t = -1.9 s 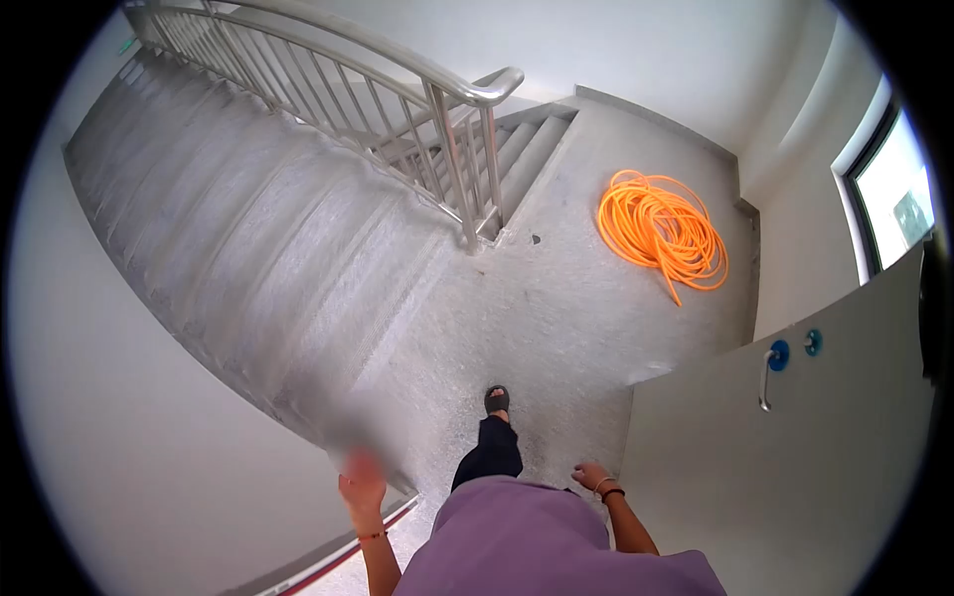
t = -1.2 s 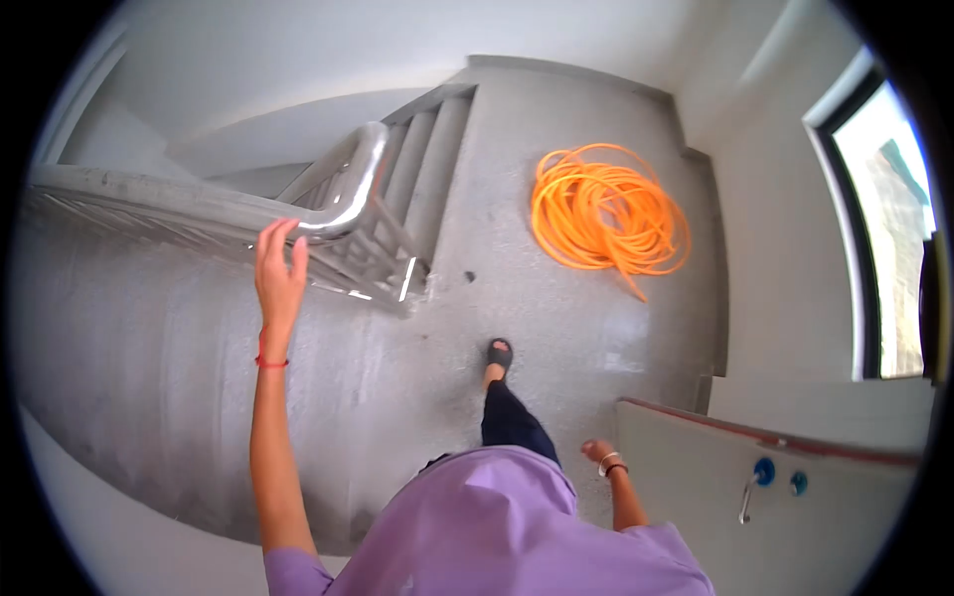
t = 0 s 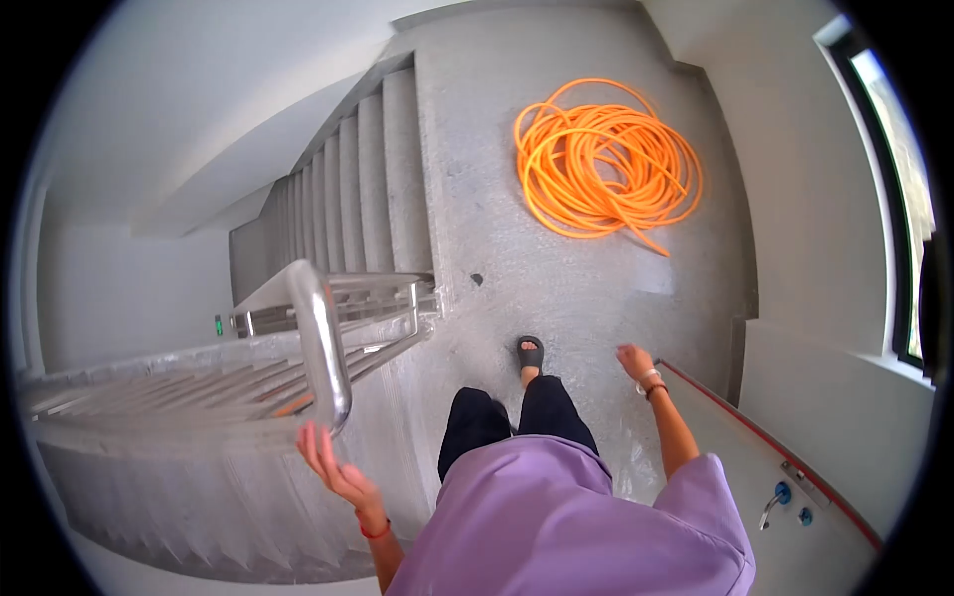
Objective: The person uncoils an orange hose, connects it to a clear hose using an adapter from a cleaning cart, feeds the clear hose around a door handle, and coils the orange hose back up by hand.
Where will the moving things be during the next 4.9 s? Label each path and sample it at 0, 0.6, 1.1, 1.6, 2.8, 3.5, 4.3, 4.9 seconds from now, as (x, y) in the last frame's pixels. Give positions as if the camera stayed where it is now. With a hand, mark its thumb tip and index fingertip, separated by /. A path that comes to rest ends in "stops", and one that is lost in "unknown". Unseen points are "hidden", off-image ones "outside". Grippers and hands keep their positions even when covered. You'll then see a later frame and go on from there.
long orange hose: (599, 167) (599, 167) (599, 167) (599, 167) (629, 137) (635, 94) (625, 117) (628, 135)
left hand: (345, 462)/(323, 428) (514, 177)/(519, 164) (577, 140)/(577, 137) (559, 148)/(559, 139) (553, 98)/(551, 105) (531, 115)/(531, 119) (603, 106)/(594, 122) (611, 134)/(609, 137)
right hand: (618, 352)/(618, 349) (640, 369)/(641, 370) (647, 231)/(642, 234) (632, 233)/(624, 238) (621, 212)/(619, 203) (630, 6)/(621, 3) (676, 147)/(666, 139) (679, 207)/(671, 201)

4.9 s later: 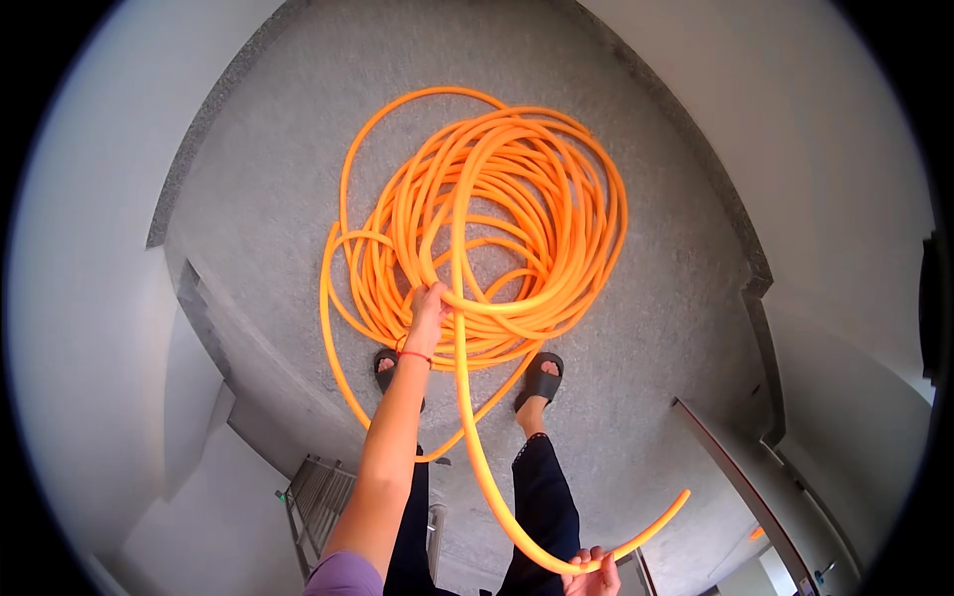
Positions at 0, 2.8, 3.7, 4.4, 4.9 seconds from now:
left hand: (442, 283)/(442, 285) outside unknown

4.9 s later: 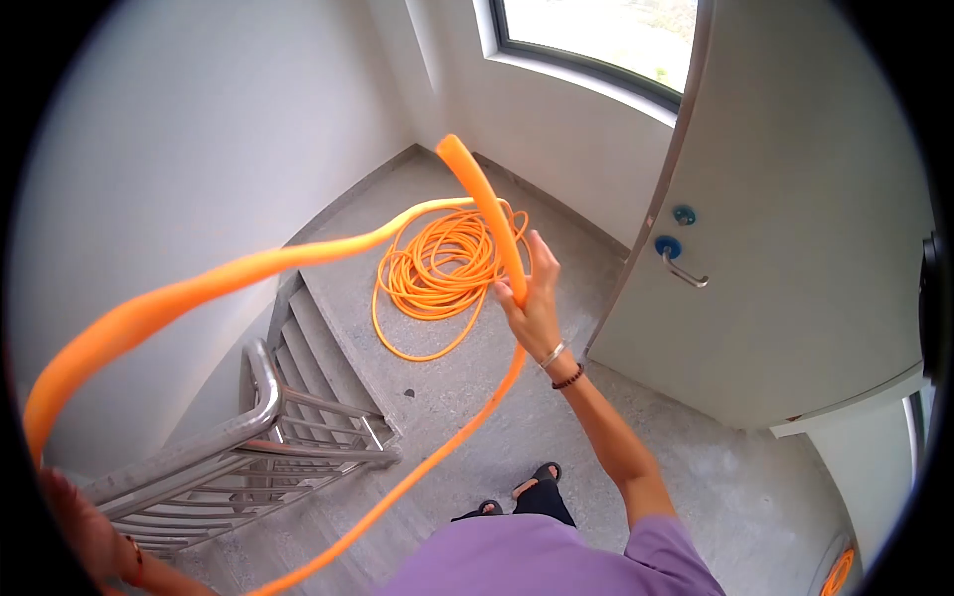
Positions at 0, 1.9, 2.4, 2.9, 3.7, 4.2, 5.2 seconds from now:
long orange hose: (447, 265) hidden hidden hidden hidden hidden (711, 529)

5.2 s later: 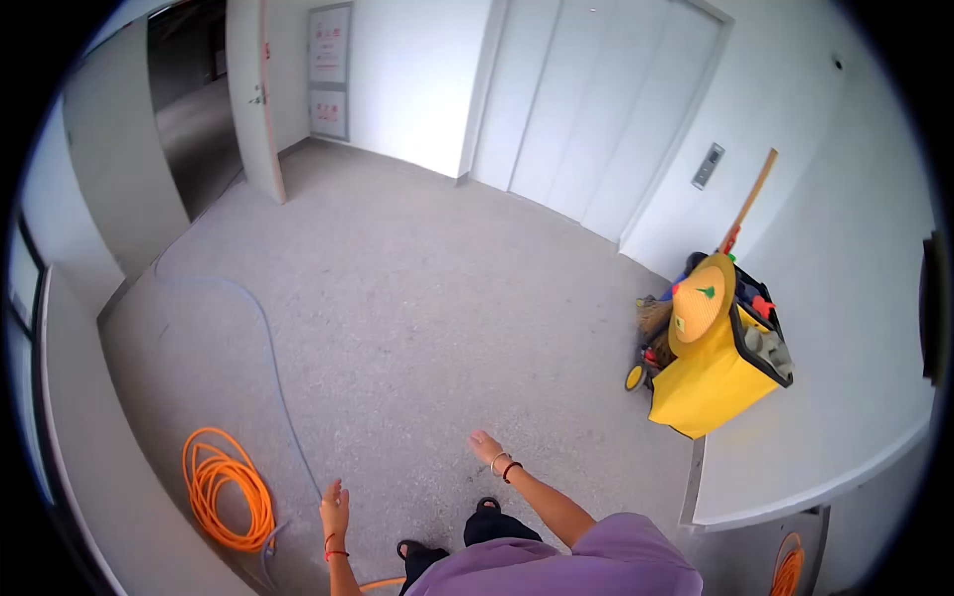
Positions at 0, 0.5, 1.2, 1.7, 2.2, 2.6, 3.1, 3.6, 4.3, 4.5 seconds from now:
blue and yellow hose adapter: hidden hidden (757, 278) (736, 288) (752, 260) (709, 317) (640, 420) (521, 551) outside outside
left hand: (351, 496)/(344, 487) (637, 404)/(645, 413) (694, 292)/(697, 303) (702, 285)/(703, 288) (729, 282)/(723, 279) (710, 323)/(705, 312) (645, 416)/(634, 420) (531, 547)/(519, 565) outside outside
right hand: (466, 439)/(472, 432) (634, 419)/(637, 397) (732, 337)/(734, 334) (735, 287)/(736, 289) (752, 263)/(749, 256) (719, 317)/(705, 305) (653, 411)/(630, 411) (525, 546)/(508, 553) outside outside

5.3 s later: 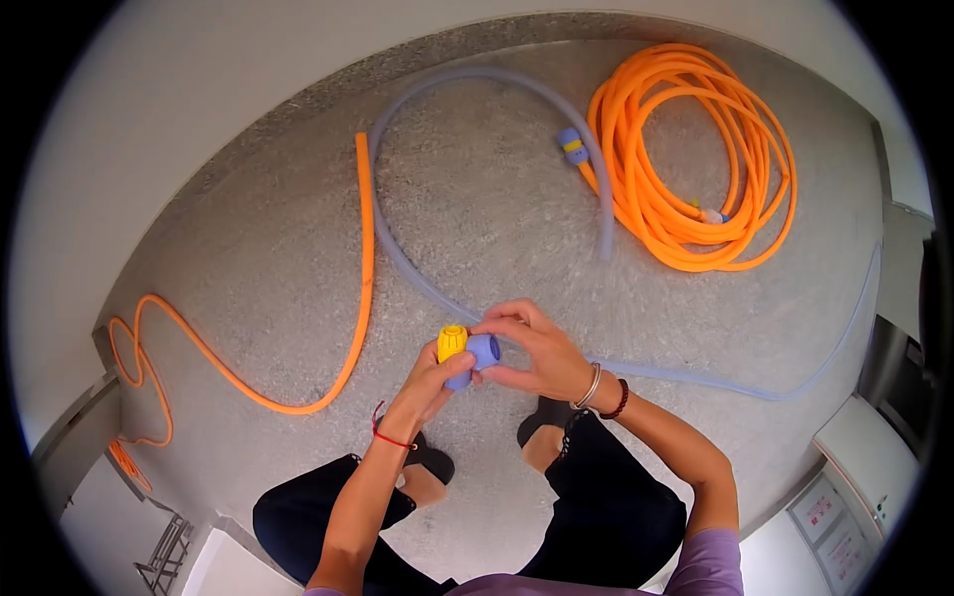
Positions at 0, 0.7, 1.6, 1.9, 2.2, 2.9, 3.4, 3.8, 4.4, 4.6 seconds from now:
clear braided hose: (611, 365) (481, 326) (532, 304) (533, 263) (533, 257) (527, 256) (520, 250) (520, 242) (528, 242) (530, 241)
blue and yellow hose adapter: (461, 355) (317, 322) (265, 408) (267, 414) (278, 408) (296, 418) (317, 429) (331, 418) (331, 426) (333, 432)
left hand: (472, 357)/(482, 336) (311, 325)/(337, 285) (255, 420)/(286, 370) (265, 420)/(293, 379) (303, 427)/(304, 388) (322, 436)/(307, 408) (321, 432)/(311, 419) (329, 416)/(317, 410) (324, 412)/(319, 411) (329, 416)/(326, 414)
right hand: (496, 375)/(483, 321) (768, 173)/(768, 147) (373, 400)/(395, 411) (358, 422)/(381, 432) (357, 408)/(368, 394) (354, 461)/(338, 398) (365, 461)/(346, 413) (370, 446)/(362, 405) (361, 468)/(353, 430) (363, 476)/(354, 437)

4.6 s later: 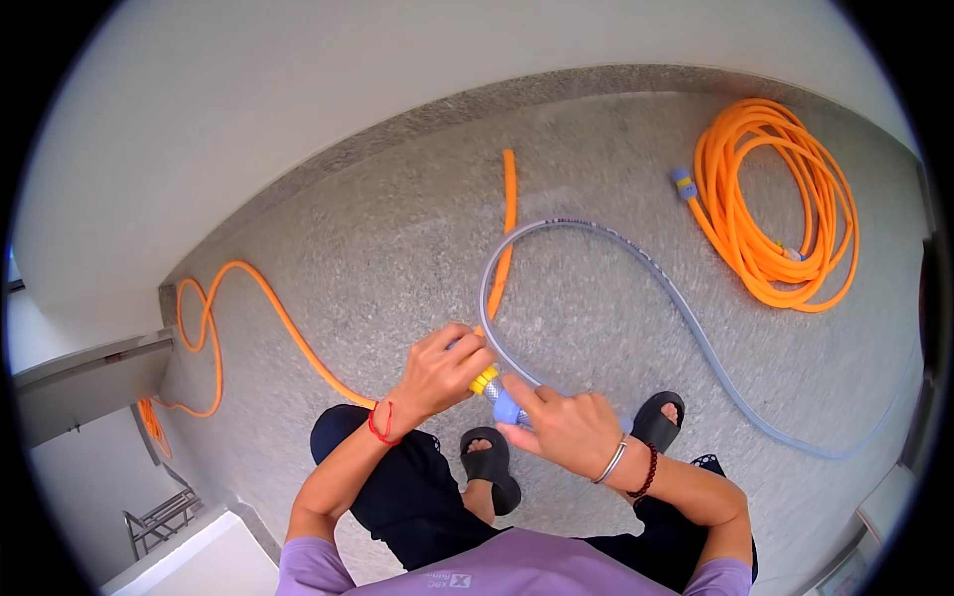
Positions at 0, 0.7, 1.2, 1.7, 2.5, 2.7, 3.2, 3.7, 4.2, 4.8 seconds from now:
clear braided hose: (656, 268) (665, 272) (660, 279) (645, 277) (635, 271) (635, 271) (643, 279) stops
blue and yellow hose adapter: (483, 378) (494, 379) (510, 380) (503, 389) (503, 386) (505, 387) (507, 396) stops
left hand: (482, 363)/(485, 355) (485, 372)/(494, 363) (498, 381)/(502, 367) (488, 390)/(486, 375) (498, 391)/(493, 375) (503, 397)/(503, 370) (503, 412)/(522, 365) (498, 419)/(532, 355) (504, 420)/(532, 350) (503, 414)/(535, 343)
right hand: (509, 429)/(517, 380) (522, 411)/(536, 382) (516, 402)/(528, 374) (531, 414)/(546, 381) (519, 410)/(527, 366) (526, 409)/(528, 369) (522, 416)/(537, 392) (521, 422)/(531, 384) stops

